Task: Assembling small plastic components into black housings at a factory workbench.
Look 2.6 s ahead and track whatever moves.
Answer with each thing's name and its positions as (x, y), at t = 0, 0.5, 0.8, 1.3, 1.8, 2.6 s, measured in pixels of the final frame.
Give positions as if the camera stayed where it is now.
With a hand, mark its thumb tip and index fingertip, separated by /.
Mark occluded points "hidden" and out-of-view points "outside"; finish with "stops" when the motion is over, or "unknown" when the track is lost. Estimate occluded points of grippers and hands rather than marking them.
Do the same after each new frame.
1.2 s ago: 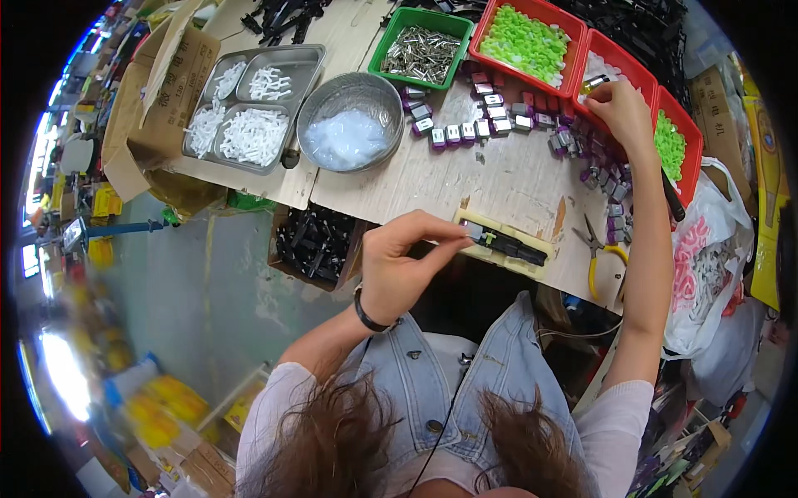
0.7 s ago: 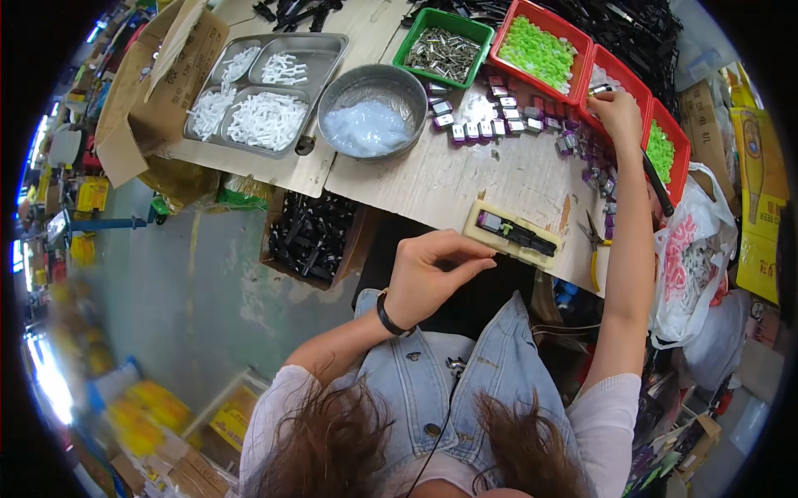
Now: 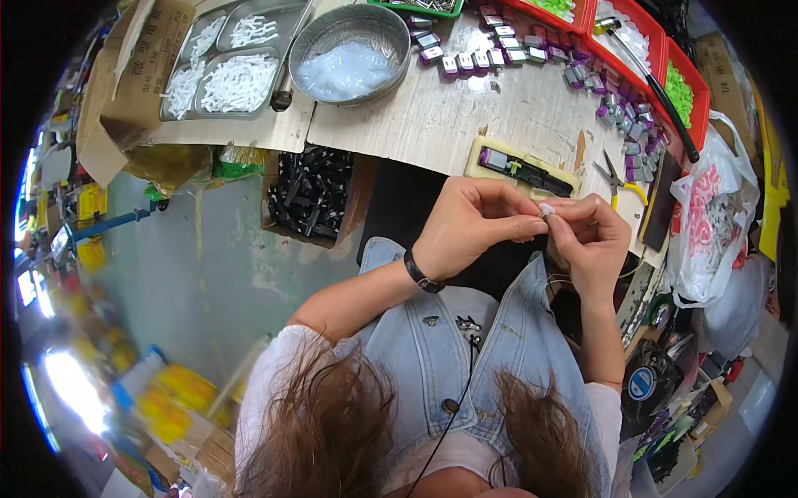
small white plastic piece: (546, 210) (544, 247) (516, 245) (529, 175) hidden hidden
left hand: (537, 225)/(538, 214) (532, 235)/(532, 227) (516, 228)/(517, 217) (513, 193)/(511, 188) (512, 196)/(514, 191) (503, 195)/(509, 193)
right hand: (551, 219)/(557, 213) (544, 250)/(550, 235) (534, 244)/(530, 234) (545, 183)/(543, 172) (537, 185)/(536, 176) (631, 135)/(628, 118)

